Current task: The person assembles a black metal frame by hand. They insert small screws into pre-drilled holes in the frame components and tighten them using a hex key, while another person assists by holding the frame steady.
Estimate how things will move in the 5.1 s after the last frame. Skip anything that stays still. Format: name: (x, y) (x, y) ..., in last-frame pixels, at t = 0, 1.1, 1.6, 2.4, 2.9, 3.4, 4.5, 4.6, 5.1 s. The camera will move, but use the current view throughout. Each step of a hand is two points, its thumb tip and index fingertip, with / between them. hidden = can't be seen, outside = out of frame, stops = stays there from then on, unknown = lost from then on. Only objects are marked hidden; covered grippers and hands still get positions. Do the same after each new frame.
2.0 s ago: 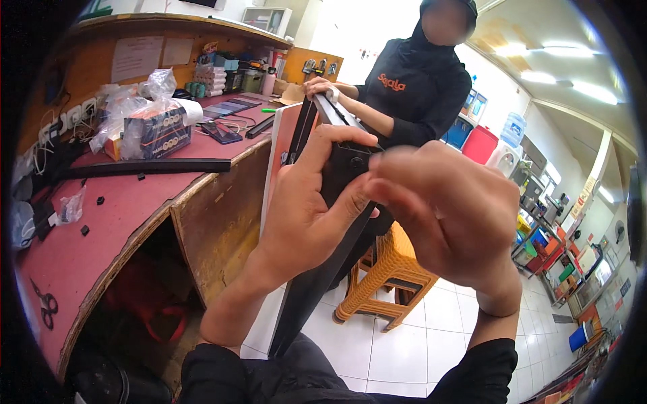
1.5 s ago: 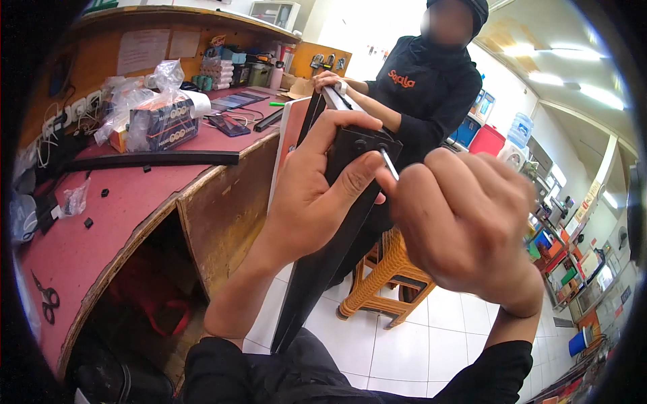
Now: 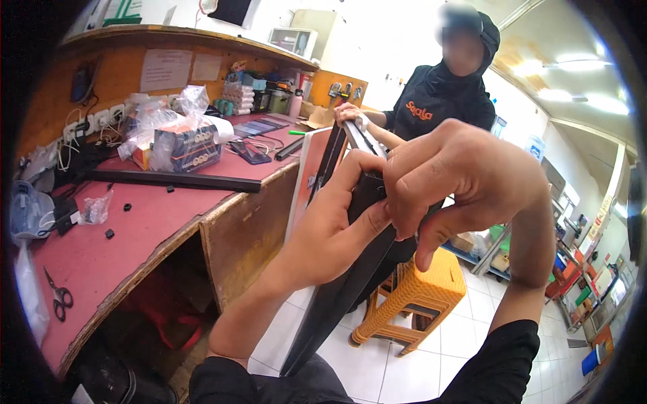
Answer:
black metal frame: (349, 281) (346, 281) (357, 269) (363, 273) (379, 266) (364, 270) (361, 261) (362, 259) (371, 260)
silver hex key: hidden (399, 206) (397, 209) (407, 219) (415, 197) (423, 241) (407, 192) stops
left hand: (398, 203)/(395, 173) (387, 197)/(379, 167) (381, 210)/(378, 178) (386, 214)/(387, 185) (404, 204)/(397, 170) (401, 207)/(391, 164) (395, 189)/(386, 154) (395, 189)/(387, 155) (401, 194)/(396, 164)
right hand: (425, 266)/(418, 233) (383, 229)/(382, 199) (427, 260)/(391, 242) (429, 264)/(417, 233) (387, 249)/(406, 211) (397, 239)/(393, 220) (424, 200)/(416, 181) (423, 203)/(414, 181) (434, 205)/(418, 181)

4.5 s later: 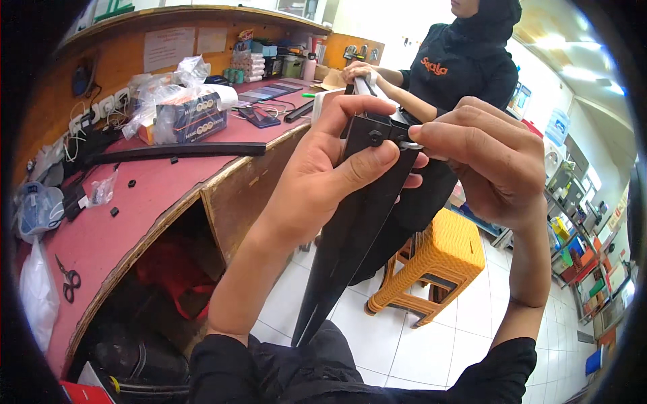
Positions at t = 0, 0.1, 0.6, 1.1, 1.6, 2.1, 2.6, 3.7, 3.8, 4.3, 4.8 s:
black metal frame: (356, 227) (358, 225) (366, 226) (363, 222) (358, 223) (352, 225) (353, 226) (348, 224) (349, 224) (340, 223) (348, 229)
silver hex key: (410, 145) (410, 146) (414, 146) (409, 148) (379, 141) (376, 144) (385, 139) (375, 142) (378, 146) (404, 147) (398, 140)
left hand: (393, 141)/(387, 103) (394, 141)/(389, 105) (401, 147)/(397, 114) (396, 152)/(394, 107) (384, 154)/(393, 105) (372, 145)/(394, 107) (371, 144)/(394, 107) (368, 147)/(387, 106) (372, 146)/(391, 105) (366, 144)/(388, 110) (373, 146)/(393, 101)
right hand: (433, 157)/(420, 132) (431, 160)/(417, 131) (445, 162)/(421, 131) (439, 167)/(410, 135) (419, 169)/(394, 129) (417, 152)/(386, 128) (422, 141)/(394, 123) (416, 158)/(389, 123) (407, 171)/(391, 140) (408, 148)/(397, 118) (398, 151)/(394, 119)

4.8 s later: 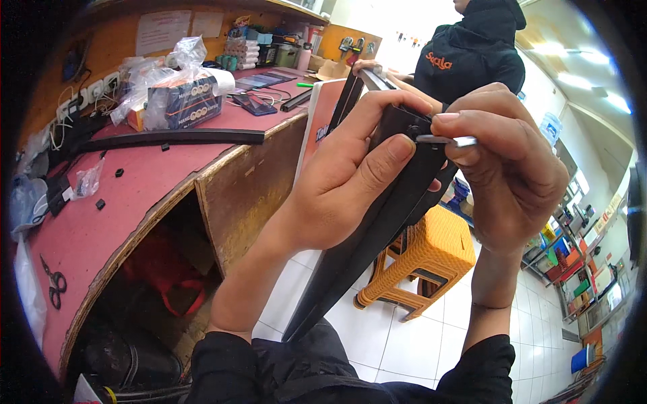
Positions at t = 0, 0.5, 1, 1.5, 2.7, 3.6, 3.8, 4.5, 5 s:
black metal frame: (374, 227) (371, 235) (376, 234) (387, 222) (378, 230) (390, 231) (369, 224) (370, 213) (333, 206)
silver hex key: (445, 140) (419, 160) (438, 159) (407, 181) (412, 148) (426, 148) (431, 143) (440, 142) (469, 162)
left hand: (411, 142)/(424, 97) (411, 147)/(409, 92) (413, 155)/(403, 124) (387, 147)/(389, 122) (366, 123)/(333, 106) (376, 139)/(344, 94) (340, 105)/(318, 69) (387, 26)/(386, 5) outside
right hand: (444, 151)/(441, 118) (417, 155)/(423, 128) (401, 175)/(426, 132) (445, 214)/(417, 184) (430, 178)/(408, 133) (450, 158)/(400, 136) (452, 163)/(401, 142) (462, 151)/(413, 129) (479, 177)/(436, 158)

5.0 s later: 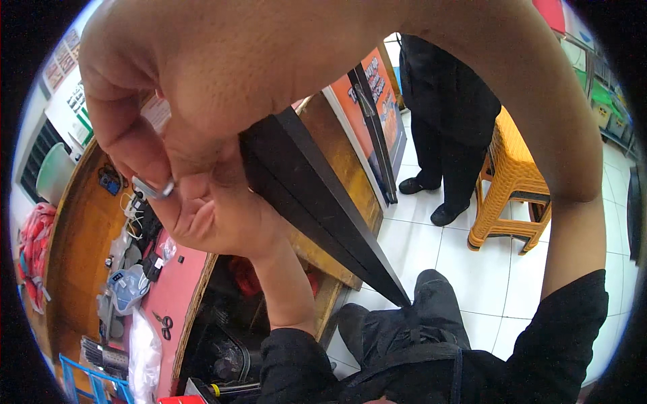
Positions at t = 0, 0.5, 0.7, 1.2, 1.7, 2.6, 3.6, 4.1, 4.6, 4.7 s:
black metal frame: (311, 192) (308, 192) (311, 198) (309, 206) (320, 201) (338, 256) (341, 309) (307, 273) (308, 219) (302, 222)
silver hex key: (155, 190) (160, 192) (168, 191) (168, 202) (183, 183) hidden hidden (187, 149) (246, 104) (240, 116)
left hand: outside (174, 119)/(167, 108) (192, 109)/(168, 105) (243, 125)/(218, 132) (234, 128)/(209, 128) (236, 143)/(211, 129) (228, 142)/(218, 126) (235, 136)/(228, 119) (274, 124)/(239, 82) (263, 124)/(231, 81)
right hand: (215, 156)/(181, 181) (212, 159)/(174, 188) (213, 137)/(183, 165) (215, 181)/(186, 228) (213, 169)/(184, 185) (264, 190)/(207, 189) (268, 167)/(198, 161) (217, 155)/(190, 138) (273, 64)/(228, 78) (269, 82)/(224, 94)

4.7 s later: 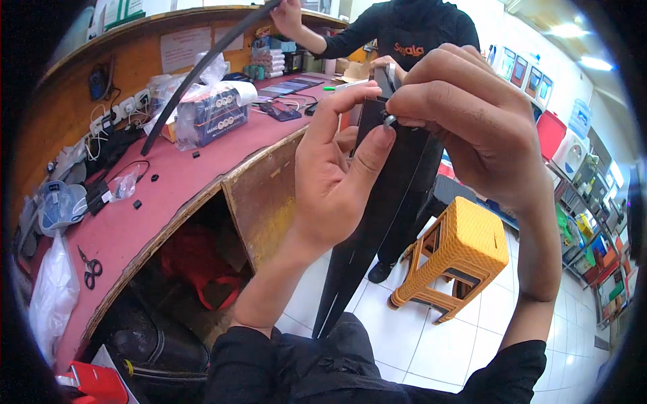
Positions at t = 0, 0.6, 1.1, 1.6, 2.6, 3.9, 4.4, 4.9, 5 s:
black metal frame: (372, 217) (368, 207) (363, 209) (362, 201) (375, 200) (373, 203) stops
silver hex key: (389, 121) (390, 110) (381, 113) (376, 112) (390, 114) (393, 111) (402, 99) (398, 118) (401, 114)
left hand: (394, 137)/(378, 88) (371, 124)/(385, 86) (372, 125)/(376, 82) (371, 124)/(367, 79) (377, 127)/(375, 84) (395, 128)/(380, 88) stops
right hand: (419, 118)/(405, 104) (418, 119)/(400, 98) (384, 122)/(372, 92) (390, 118)/(392, 96) (414, 118)/(400, 94) (422, 125)/(404, 108) (408, 106)/(390, 91) (414, 123)/(409, 113) (416, 121)/(413, 112)

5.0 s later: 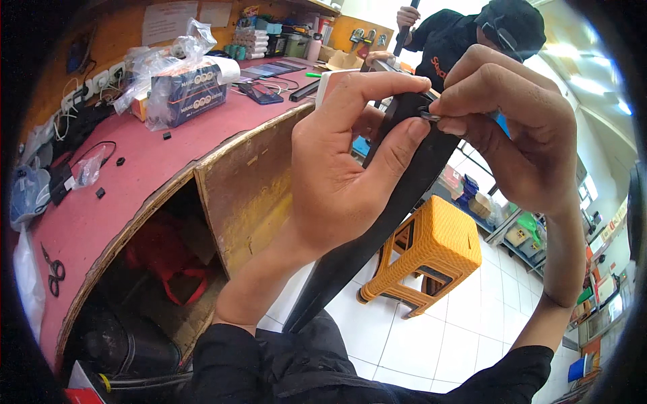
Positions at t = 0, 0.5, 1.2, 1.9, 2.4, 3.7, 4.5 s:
black metal frame: (389, 215) (387, 214) (378, 210) (388, 220) (381, 242) (330, 275) (430, 139)
silver hex key: (431, 116) (425, 113) (437, 116) (424, 113) (439, 122) (449, 118) (457, 124)
left hand: (422, 125)/(418, 82) (410, 123)/(409, 78) (396, 125)/(374, 67) (419, 134)/(415, 83) (428, 131)/(426, 93) (434, 134)/(423, 90) (437, 153)/(430, 96)
right hand: (445, 126)/(447, 117) (439, 120)/(447, 108) (443, 129)/(446, 114) (444, 117)/(436, 102) (456, 132)/(449, 116) (461, 141)/(455, 120) (454, 131)/(461, 144)

